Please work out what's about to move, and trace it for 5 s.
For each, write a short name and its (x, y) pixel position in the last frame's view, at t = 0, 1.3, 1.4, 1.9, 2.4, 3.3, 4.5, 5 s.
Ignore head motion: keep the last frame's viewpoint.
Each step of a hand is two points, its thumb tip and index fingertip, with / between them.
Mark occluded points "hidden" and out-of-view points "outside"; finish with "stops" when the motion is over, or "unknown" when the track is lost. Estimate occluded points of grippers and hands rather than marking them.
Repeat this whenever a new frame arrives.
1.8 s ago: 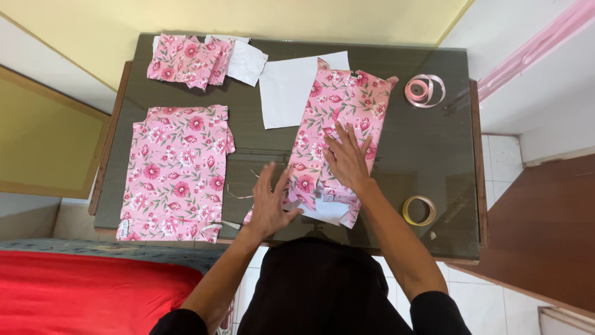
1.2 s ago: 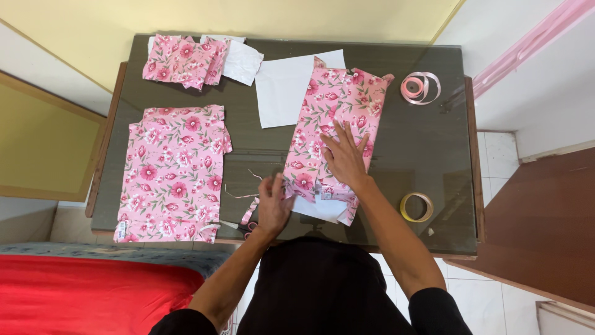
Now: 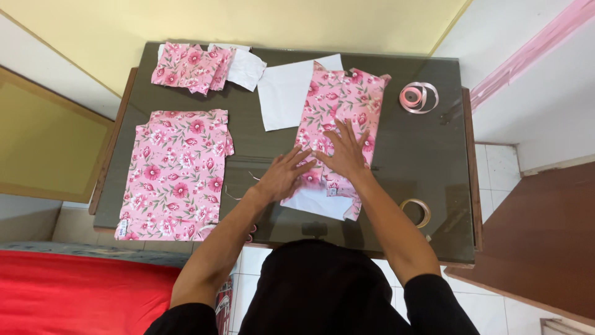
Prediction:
box wrapped in pink floral paper: (337, 136) (331, 125) (331, 125) (331, 124) (335, 124) (330, 122) stops
left hand: (299, 182)/(313, 162) (294, 168)/(312, 155) (295, 170)/(312, 155) (304, 175)/(318, 156) (310, 171)/(317, 157) (313, 172)/(319, 157) (316, 173)/(322, 157) (322, 174)/(321, 157)
right hand: (315, 155)/(325, 134) (351, 182)/(349, 152) (348, 181)/(349, 152) (349, 172)/(341, 154) (363, 188)/(376, 153) (339, 172)/(335, 159) (336, 175)/(334, 165) (334, 172)/(334, 165)

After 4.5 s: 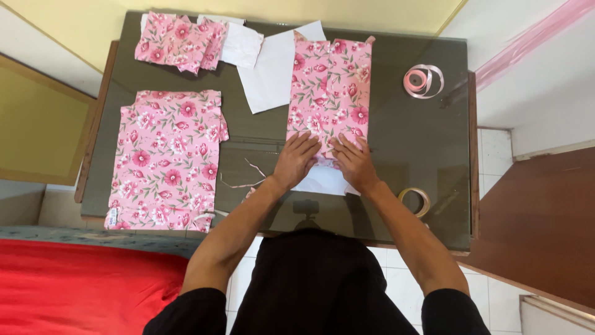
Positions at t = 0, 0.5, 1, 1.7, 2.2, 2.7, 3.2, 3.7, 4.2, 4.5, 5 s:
left hand: (315, 161)/(321, 144) (321, 162)/(320, 145) (325, 160)/(322, 146) (314, 158)/(316, 154) (317, 161)/(318, 157) (316, 162)/(318, 155) (323, 162)/(321, 151) (323, 160)/(328, 148) (325, 163)/(327, 152) (315, 163)/(328, 147) (316, 159)/(318, 155)

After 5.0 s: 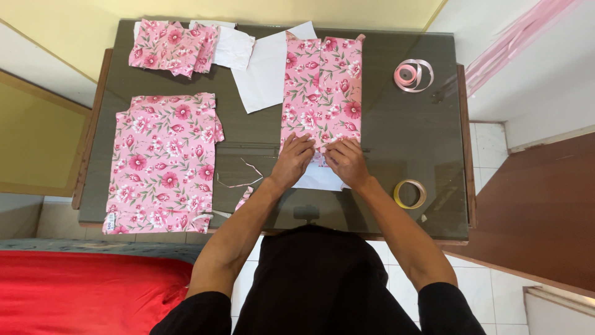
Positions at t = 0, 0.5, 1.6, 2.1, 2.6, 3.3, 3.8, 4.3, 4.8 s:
pink and black scissors: (225, 215) (225, 215) (225, 215) (225, 215) (225, 215) (225, 215) (238, 225) (285, 168) (326, 120)
left hand: (311, 156)/(313, 152) (312, 154)/(311, 141) (309, 158)/(306, 147) (297, 154)/(303, 149) (291, 152)/(301, 145) (238, 168)/(239, 163) (249, 223)/(257, 205) (279, 152)/(280, 132) (326, 127)/(332, 117)
right hand: (325, 154)/(329, 155) (325, 154)/(328, 153) (330, 154)/(331, 149) (325, 155)/(323, 145) (325, 155)/(314, 149) (322, 156)/(317, 146) stops

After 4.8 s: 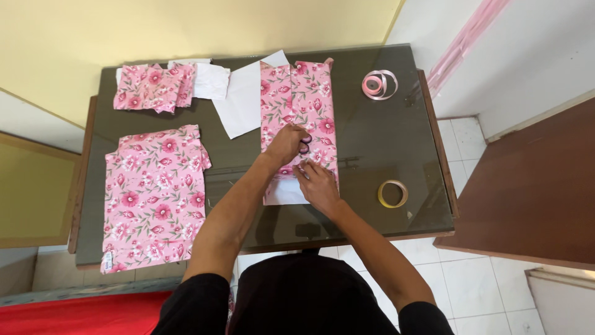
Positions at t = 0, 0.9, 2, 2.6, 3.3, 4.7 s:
yellow tape roll: (392, 194) (392, 194) (401, 205) (385, 216) (329, 231) (320, 207)
left hand: (303, 147)/(307, 138) (248, 157)/(249, 155) (371, 237)/(370, 232) (405, 241)/(396, 229) (336, 261)/(334, 253) (320, 213)/(308, 194)
right hand: (302, 180)/(296, 167) (308, 189)/(304, 180) (405, 227)/(406, 212) (398, 236)/(397, 228) (344, 225)/(331, 207) (320, 178)/(322, 176)

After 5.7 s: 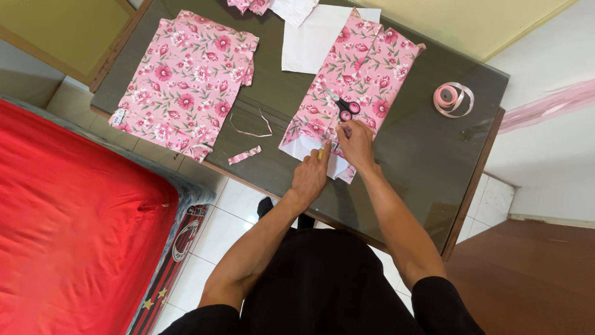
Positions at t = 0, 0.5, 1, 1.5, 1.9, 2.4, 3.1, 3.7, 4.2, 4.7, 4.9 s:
pink and black scissors: (343, 106) (343, 106) (343, 106) (343, 106) (343, 106) (343, 106) (343, 106) (343, 103) (346, 110) (348, 115) (333, 138)
left hand: (319, 168)/(327, 140) (320, 166)/(325, 138) (321, 166)/(326, 138) (321, 166)/(326, 137) (322, 168)/(325, 137) (321, 172)/(324, 139) (322, 173)/(323, 140) (319, 172)/(321, 143) (323, 172)/(319, 143) (323, 167)/(319, 146) (317, 161)/(317, 149)
right hand: (337, 128)/(341, 128) (337, 125)/(340, 126) (335, 126)/(339, 128) (338, 127)/(336, 124) (337, 123)/(340, 123) (334, 132)/(334, 128) (333, 136)/(333, 131) (344, 122)/(354, 108) (344, 122)/(356, 118) (350, 129)/(359, 128) (338, 148)/(336, 141)

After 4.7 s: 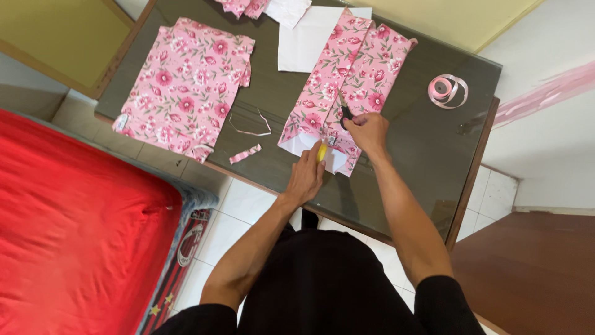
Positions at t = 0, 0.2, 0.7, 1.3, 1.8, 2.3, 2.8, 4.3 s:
pink and black scissors: (345, 111) (331, 134) (311, 153) (306, 151) (307, 151) (301, 151) (277, 130) (282, 124)
yellow tape roll: (322, 152) (322, 155) (313, 159) (314, 161) (315, 160) (309, 159) stops
left hand: (322, 162)/(318, 141) (317, 156)/(316, 145) (308, 162)/(311, 157) (308, 161)/(314, 156) (309, 164)/(315, 162) (300, 162)/(303, 162) (272, 142)/(272, 140) (270, 126)/(267, 125)
right hand: (348, 124)/(356, 123) (337, 143)/(335, 136) (314, 160)/(316, 155) (318, 147)/(320, 144) (316, 140)/(319, 141) (314, 142)/(313, 140) (311, 139)/(310, 142) (309, 140)/(308, 142)

